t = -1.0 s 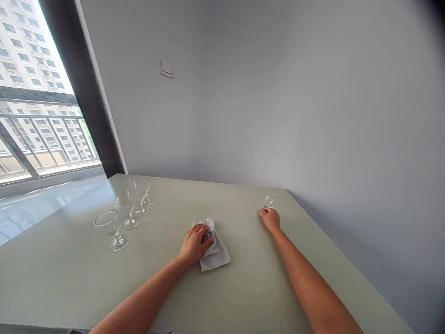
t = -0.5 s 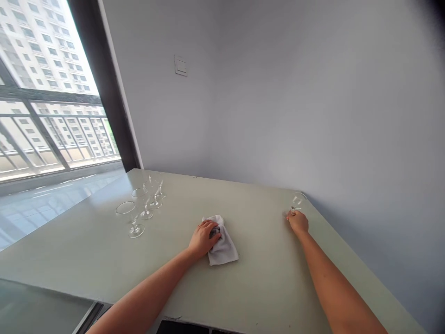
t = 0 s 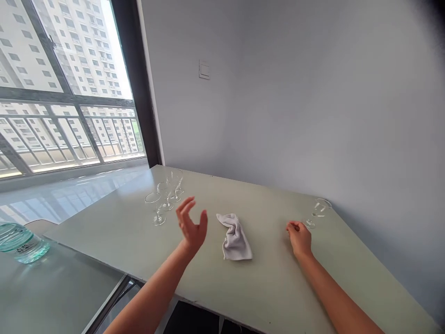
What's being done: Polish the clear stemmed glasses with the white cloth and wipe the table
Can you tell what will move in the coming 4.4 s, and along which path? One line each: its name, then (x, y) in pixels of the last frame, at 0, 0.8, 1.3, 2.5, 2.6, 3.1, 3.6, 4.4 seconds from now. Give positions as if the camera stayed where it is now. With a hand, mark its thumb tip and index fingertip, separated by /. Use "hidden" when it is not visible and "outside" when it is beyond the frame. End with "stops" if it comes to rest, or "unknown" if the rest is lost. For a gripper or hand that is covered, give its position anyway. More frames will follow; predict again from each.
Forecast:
white cloth: (235, 238) (239, 239) (254, 237) (246, 253) (249, 258) (247, 262) (239, 260) (237, 228)
clear stemmed glass: (156, 208) (156, 207) (195, 206) (241, 229) (242, 235) (237, 238) (233, 237) (232, 233)
left hand: (203, 213)/(195, 204) (164, 212)/(155, 207) (197, 213)/(195, 210) (237, 236)/(235, 223) (237, 238)/(231, 240) (231, 239)/(226, 244) (223, 243)/(224, 242) (225, 241)/(222, 242)
right hand: (289, 224)/(289, 224) (242, 218)/(242, 223) (265, 218)/(268, 227) (247, 235)/(242, 233) (247, 245)/(243, 243) (246, 256)/(242, 250) (239, 252)/(234, 245) (237, 238)/(229, 228)

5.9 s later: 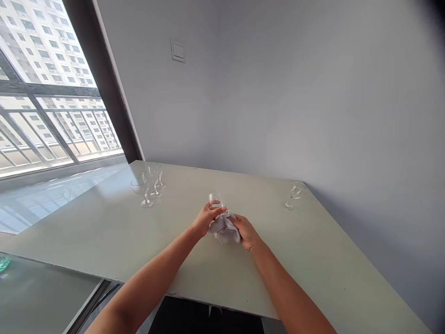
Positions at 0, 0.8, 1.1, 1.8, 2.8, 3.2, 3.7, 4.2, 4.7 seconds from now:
white cloth: (226, 228) (224, 227) (210, 243) (212, 244) (212, 244) (210, 243) (213, 221) (227, 219) (220, 228)
clear stemmed glass: (217, 205) (211, 205) (201, 199) (261, 193) (279, 193) stops
clear stemmed glass: (143, 192) (143, 192) (143, 192) (143, 192) (143, 192) (143, 192) (144, 191) (214, 200) (218, 216)
left hand: (224, 208)/(220, 203) (214, 203)/(209, 199) (211, 202)/(199, 193) (225, 223)/(222, 207) (221, 214)/(218, 206) (168, 201)/(161, 198) (156, 194)/(152, 194) (207, 204)/(209, 200) (213, 215)/(218, 209)
right hand: (228, 217)/(226, 220) (229, 212)/(218, 216) (218, 226)/(217, 232) (257, 202)/(256, 203) (269, 199)/(267, 201) (218, 228)/(228, 236) (228, 217)/(229, 216) (239, 219)/(240, 217) (222, 227)/(219, 227)

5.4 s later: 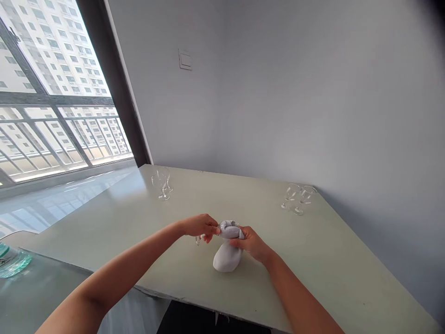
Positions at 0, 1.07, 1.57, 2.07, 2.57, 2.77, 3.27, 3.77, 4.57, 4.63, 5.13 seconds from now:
white cloth: (228, 248) hidden (230, 216) (237, 227) (233, 224) (232, 223) (232, 222) (209, 242) stops
clear stemmed glass: (225, 229) (218, 223) (225, 225) (243, 209) (227, 207) (217, 204) (216, 204) (212, 208) (275, 195) stops
left hand: (222, 233)/(218, 237) (210, 225)/(209, 233) (220, 234)/(218, 232) (230, 219)/(236, 211) (233, 216)/(232, 209) (226, 211)/(223, 206) (225, 213)/(213, 203) (221, 212)/(210, 201) (224, 216)/(222, 210) (224, 216)/(222, 211) (219, 213)/(218, 208)

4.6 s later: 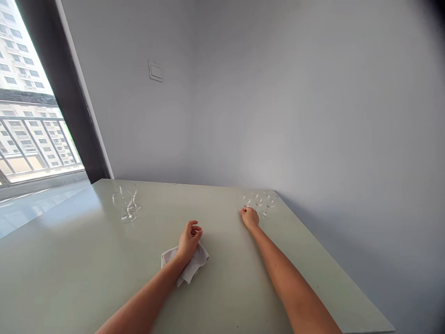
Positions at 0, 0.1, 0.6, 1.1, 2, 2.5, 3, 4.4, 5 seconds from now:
white cloth: (186, 263) (186, 263) (186, 263) (189, 263) (215, 231) (200, 248) (196, 254) (207, 232) (208, 235)
clear stemmed glass: (124, 206) (124, 206) (124, 206) (119, 214) (182, 222) (194, 231) (200, 240) (181, 238) (205, 237)
left hand: (201, 231)/(198, 224) (201, 231)/(199, 225) (196, 228)/(194, 223) (132, 216)/(118, 212) (180, 228)/(175, 213) (191, 234)/(189, 219) (194, 239)/(202, 227) (178, 240)/(176, 243) (198, 241)/(199, 228)
right hand: (242, 210)/(242, 215) (242, 210)/(242, 214) (225, 223)/(226, 234) (209, 248)/(209, 246) (223, 223)/(221, 223) (204, 238)/(199, 233) (204, 238)/(201, 242) (213, 237)/(205, 228) (218, 222)/(212, 225)

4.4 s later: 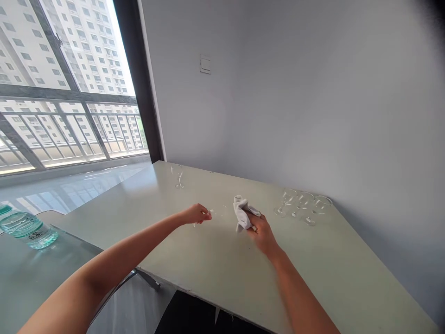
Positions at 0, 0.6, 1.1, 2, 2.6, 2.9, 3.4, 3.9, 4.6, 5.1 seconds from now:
white cloth: (243, 214) (244, 218) (245, 225) (225, 217) (219, 236) (226, 244) (226, 244) (226, 244) (223, 247) (223, 237)
clear stemmed glass: (216, 216) (239, 221) (251, 206) (227, 204) (214, 203) (226, 213) (258, 206) (271, 200) stops
left hand: (213, 218)/(210, 220) (230, 224)/(233, 213) (239, 222)/(244, 207) unknown
right hand: (246, 224)/(238, 214) (252, 212)/(245, 214) (244, 217)/(241, 217) (230, 230)/(227, 228) (232, 224)/(230, 231) (237, 220)/(237, 218) (252, 215)/(251, 220) (267, 207)/(266, 211) (233, 231)/(244, 244) (241, 226)/(245, 229)

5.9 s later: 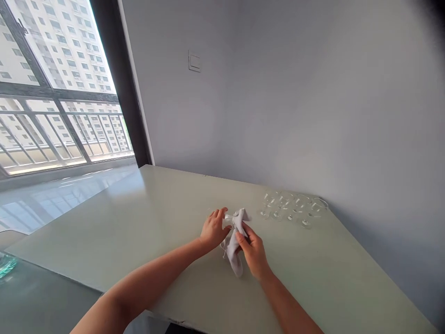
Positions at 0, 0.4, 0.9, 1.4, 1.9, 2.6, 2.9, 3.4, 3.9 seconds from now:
white cloth: (236, 241) (238, 246) (242, 263) (242, 264) (247, 225) (247, 237) (263, 228) (255, 235) (231, 254)
clear stemmed glass: (230, 221) (233, 231) (229, 241) (228, 244) (218, 232) (237, 231) (244, 221) (241, 223) (228, 227)
left hand: (228, 226)/(228, 211) (226, 233)/(234, 222) (226, 239)/(217, 249) (219, 249)/(215, 253) (209, 236)/(204, 241) (230, 234)/(229, 225) (232, 230)/(236, 222) (232, 233)/(234, 240) (236, 240)/(236, 223)
right hand: (239, 233)/(238, 223) (232, 237)/(229, 239) (236, 251)/(234, 252) (234, 262)/(233, 262) (236, 243)/(229, 229) (251, 223)/(244, 224) (257, 225)/(239, 218) (240, 232)/(233, 228) (236, 238)/(229, 242)

